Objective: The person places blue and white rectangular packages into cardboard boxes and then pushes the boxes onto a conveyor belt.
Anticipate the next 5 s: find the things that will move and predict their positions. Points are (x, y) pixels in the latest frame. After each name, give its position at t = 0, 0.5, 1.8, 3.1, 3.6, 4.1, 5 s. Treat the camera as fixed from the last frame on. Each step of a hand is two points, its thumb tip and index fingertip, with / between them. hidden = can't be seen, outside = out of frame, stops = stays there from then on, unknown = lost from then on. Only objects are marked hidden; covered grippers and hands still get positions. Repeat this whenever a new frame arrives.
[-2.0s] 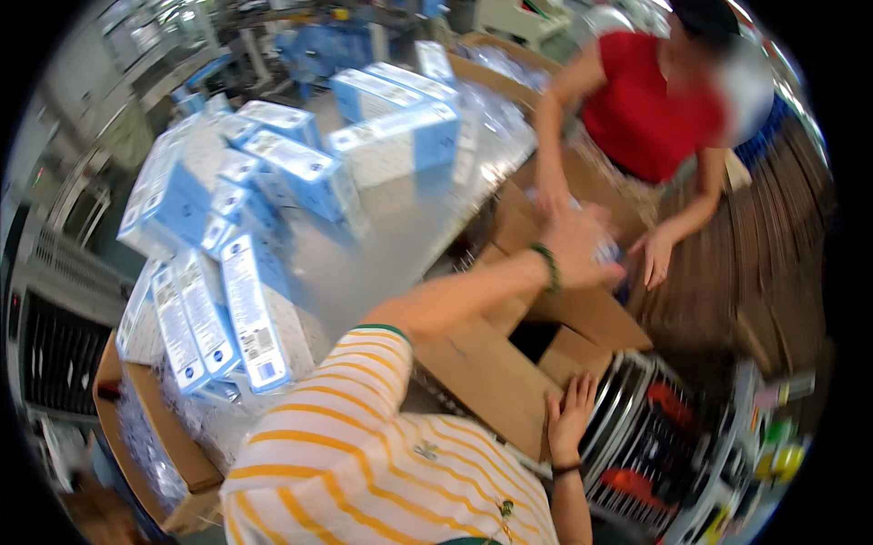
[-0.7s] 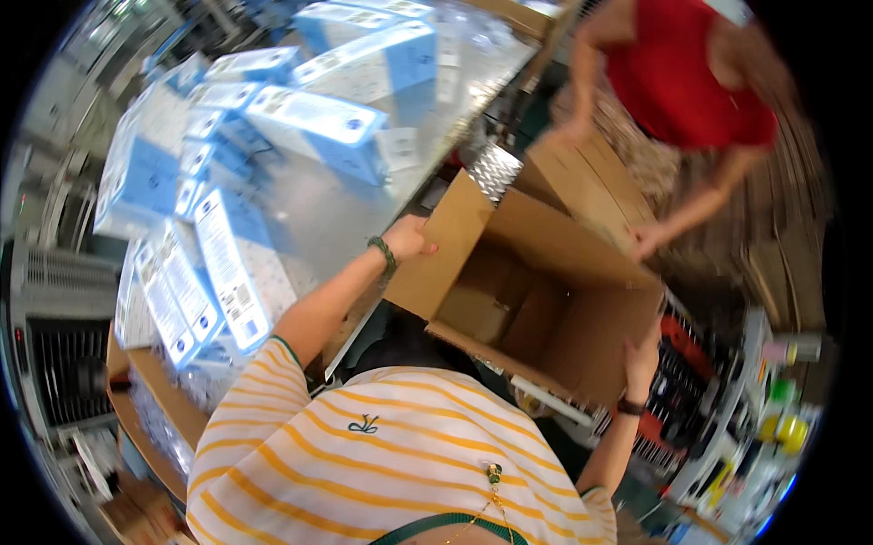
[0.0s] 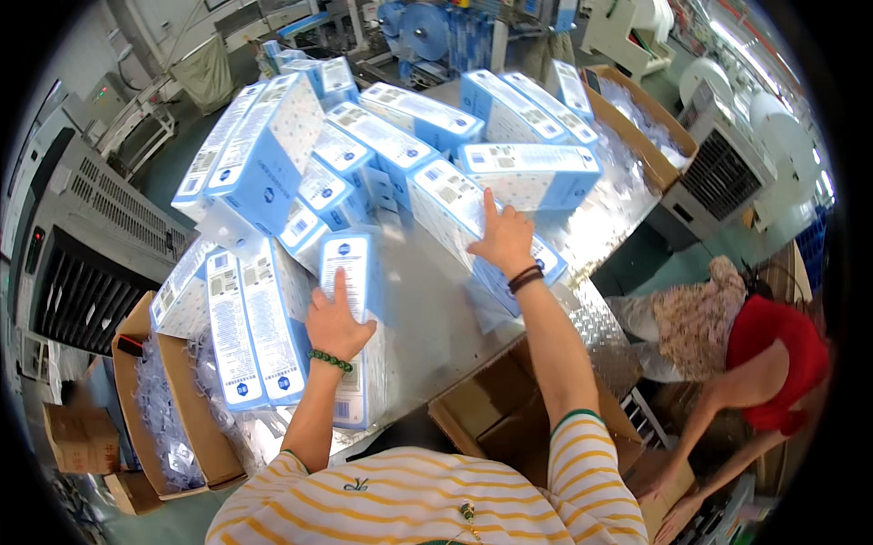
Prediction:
blue and white package: (349, 324) (550, 331) (493, 431) hidden hidden hidden hidden
blue and white package: (480, 232) (748, 344) (523, 430) hidden hidden hidden hidden
blue and white package: (382, 147) hidden (410, 174) (515, 458) (497, 453) stops
blue and white package: (420, 119) hidden (512, 284) (590, 441) (536, 431) (538, 397) (539, 418)
small clear plastic hook: hidden hidden hidden hidden hidden (201, 381) (475, 274)
left hand: (375, 327)/(337, 272) (487, 329)/(460, 212) (428, 218)/(425, 179) (507, 431)/(529, 422) (556, 449)/(557, 439) (208, 377)/(206, 386) (482, 270)/(471, 260)
right hand: (474, 248)/(490, 193) (722, 379)/(773, 395) (531, 317)/(526, 255) (584, 470)/(598, 439) (526, 458)/(542, 439) (556, 406)/(557, 397) (550, 430)/(562, 410)

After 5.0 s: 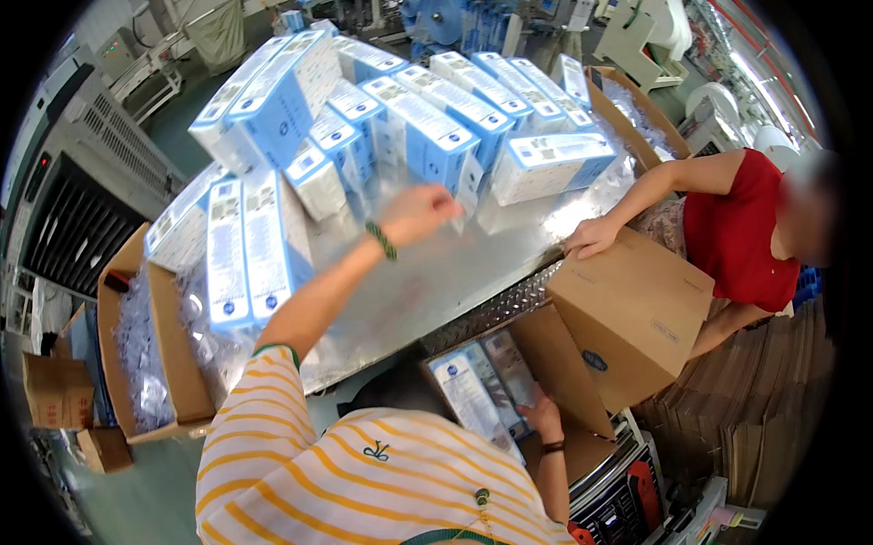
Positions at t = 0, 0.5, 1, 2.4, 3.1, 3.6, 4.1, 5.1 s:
brown cardboard box: (518, 395) (518, 395) (518, 395) (518, 395) (520, 403) (560, 430) (634, 481) (635, 538)
blue and white package: (420, 129) (492, 257) (572, 236) (536, 382) hidden hidden hidden hidden
blue and white package: (284, 102) (284, 102) (285, 100) (506, 399) hidden hidden hidden hidden
left hand: (462, 213)/(452, 206) (474, 194)/(476, 183) (293, 98)/(279, 64) (540, 391)/(526, 375) (520, 382)/(543, 365) (515, 387)/(525, 367) (613, 447)/(622, 431) (525, 426)/(521, 422)
right hand: (522, 389)/(535, 370) (479, 237)/(511, 201) (607, 282)/(606, 255) (543, 427)/(561, 415) (540, 449)/(555, 459) (594, 446)/(598, 449) (642, 475)/(654, 477) unknown

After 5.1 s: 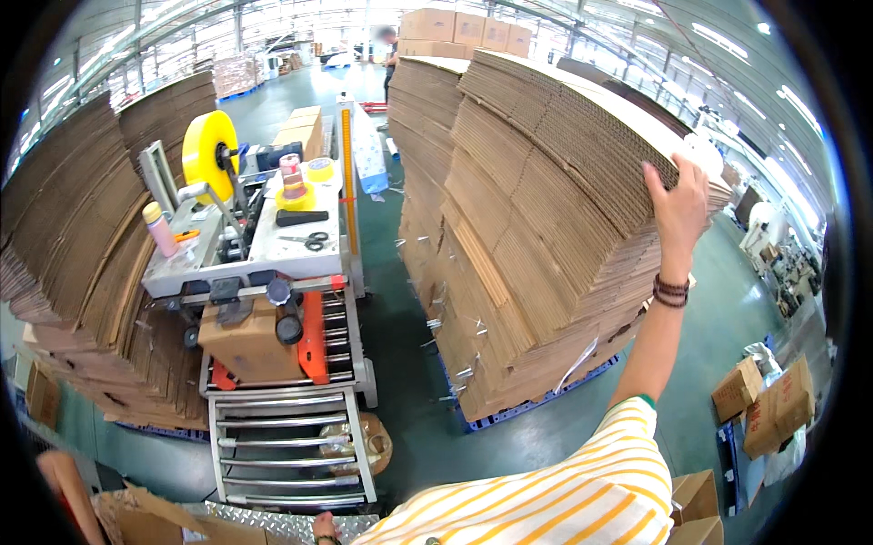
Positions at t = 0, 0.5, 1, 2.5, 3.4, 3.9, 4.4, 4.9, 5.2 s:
brown cardboard box: (614, 109) (584, 284) outside outside outside outside outside stops
left hand: (326, 509)/(329, 511) (295, 511)/(291, 502) outside outside outside outside unknown

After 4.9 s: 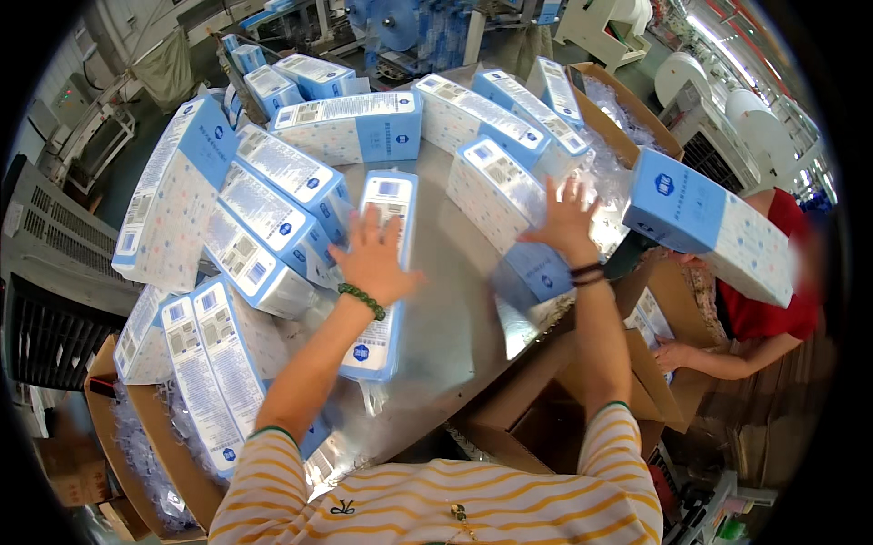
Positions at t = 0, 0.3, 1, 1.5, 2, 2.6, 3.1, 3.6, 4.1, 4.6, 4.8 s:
blue and white package: (379, 272) (405, 260) (497, 478) (481, 463) (481, 463) (481, 463) (481, 463) hidden hidden hidden hidden
blue and white package: (507, 218) (566, 228) (606, 448) (509, 460) (509, 460) (509, 460) (509, 460) hidden hidden hidden hidden
blue and white package: (348, 125) (348, 125) (348, 125) (447, 219) (454, 299) (619, 487) outside outside (523, 443) (526, 490) (526, 490)
blue and white package: hidden hidden hidden (316, 159) (387, 192) (398, 303) (545, 356) (506, 498) (493, 489) stops
left hand: (414, 275)/(388, 224) (405, 275)/(363, 202) (481, 470)/(506, 464) (483, 236)/(480, 180) (447, 183)/(426, 171) (430, 282)/(405, 242) (542, 363)/(545, 263) (497, 491)/(527, 479) (498, 456)/(499, 430) (526, 398)/(534, 380) (175, 352)/(164, 345)
right hand: (529, 236)/(541, 188) (597, 307)/(639, 279) (590, 502)/(622, 485) (502, 443)/(500, 438) (483, 332)/(464, 268) (621, 474)/(656, 460) outside outside (514, 463)/(527, 444) (585, 337)/(592, 320) (492, 279)/(500, 225)

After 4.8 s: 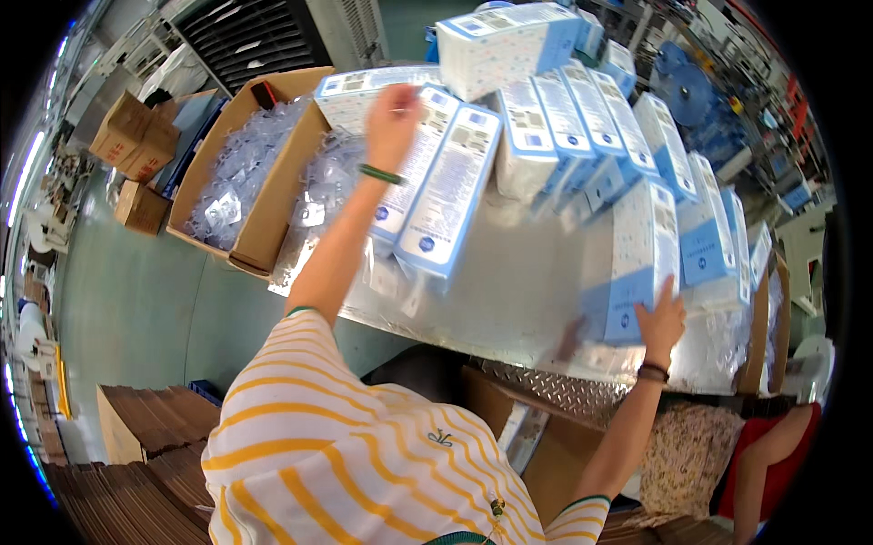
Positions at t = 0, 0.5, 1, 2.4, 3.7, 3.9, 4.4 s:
brown cardboard box: (539, 443) (539, 443) (539, 443) (539, 443) (514, 453) (500, 439) (503, 513)
blue and white package: (644, 259) (623, 307) (706, 515) outside (546, 482) hidden hidden
blue and white package: (621, 129) (621, 129) (621, 129) (556, 488) (531, 477) hidden hidden
small clear plastic hook: hidden (303, 112) (583, 463) hidden hidden hidden hidden
left hand: (416, 112)/(412, 100) (317, 123)/(317, 116) (569, 446)/(579, 449) (545, 442)/(573, 468) (543, 496)/(566, 495) (527, 415)/(550, 421) (515, 498)/(542, 485)
right hand: (642, 308)/(678, 279) (628, 363)/(671, 325) (623, 543)/outside outside (493, 489)/(509, 514) (485, 517)/(485, 524) outside

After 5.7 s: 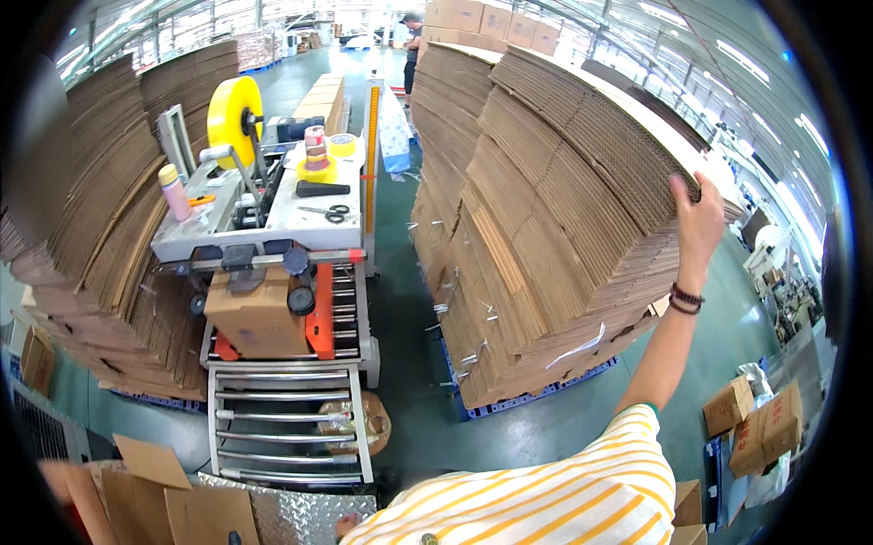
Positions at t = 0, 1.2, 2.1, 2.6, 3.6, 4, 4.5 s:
brown cardboard box: (634, 116) hidden outside outside outside outside outside
left hand: (339, 487)/(341, 492) outside outside outside outside outside unknown

